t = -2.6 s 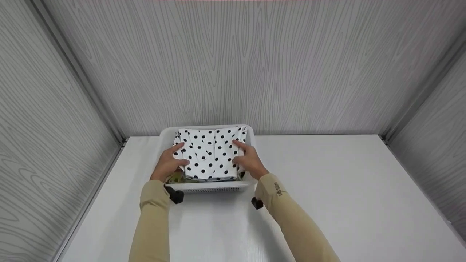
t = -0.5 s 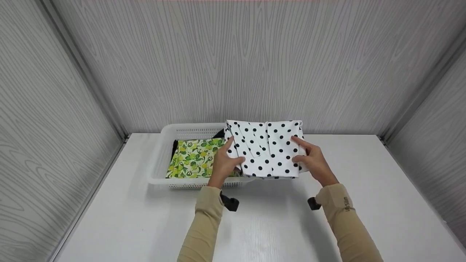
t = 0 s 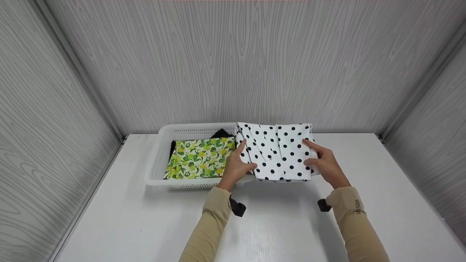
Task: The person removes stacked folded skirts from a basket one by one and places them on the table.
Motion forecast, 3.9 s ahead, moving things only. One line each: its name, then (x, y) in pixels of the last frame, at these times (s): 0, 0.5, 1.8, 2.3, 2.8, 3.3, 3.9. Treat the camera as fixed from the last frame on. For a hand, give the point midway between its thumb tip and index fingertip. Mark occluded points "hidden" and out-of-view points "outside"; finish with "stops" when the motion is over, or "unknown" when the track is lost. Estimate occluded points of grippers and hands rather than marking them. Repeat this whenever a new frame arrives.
white skirt with black polka dots: (276, 152) (286, 154) (296, 167) (296, 163) stops
left hand: (247, 147) (259, 150) (270, 167) (266, 166) (274, 172) (260, 155) (219, 150)
right hand: (301, 148) (310, 151) (319, 160) (323, 159) (321, 151) (302, 143) (287, 138)

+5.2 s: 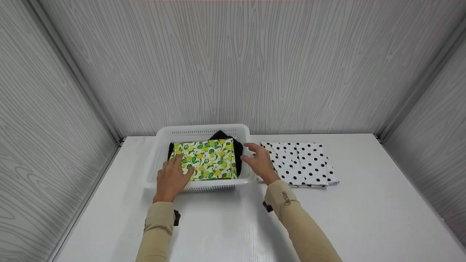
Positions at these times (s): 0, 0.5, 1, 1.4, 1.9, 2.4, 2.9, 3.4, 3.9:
left hand: (186, 157) (183, 156) (179, 152) (174, 150) (177, 152) (178, 155) (179, 159) stops
right hand: (240, 147) (229, 150) (222, 152) (222, 152) (222, 153) (220, 155) (219, 157) (223, 158) (219, 157)

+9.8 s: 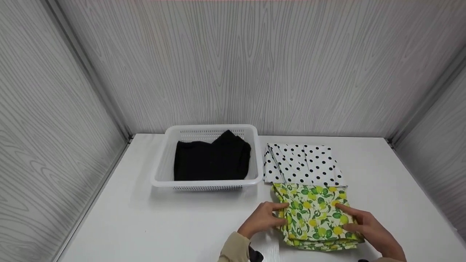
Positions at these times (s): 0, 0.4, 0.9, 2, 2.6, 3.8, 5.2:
green and yellow lemon-print skirt: (316, 215) (313, 218) (309, 208) stops
left hand: (286, 209) (281, 213) (276, 204) (253, 187) (216, 168) (198, 158) (190, 152)
right hand: (333, 209) (334, 213) (329, 203) (324, 181) (299, 156) (261, 146) (229, 154)

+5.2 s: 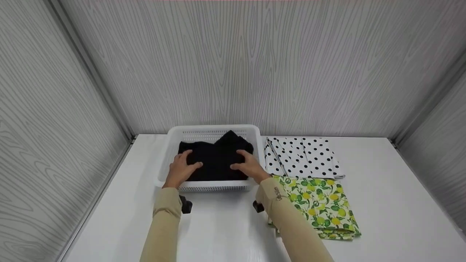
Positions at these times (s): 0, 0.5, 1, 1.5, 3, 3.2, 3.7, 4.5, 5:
left hand: (193, 153) (192, 155) (186, 156) (185, 158) (196, 163) stops

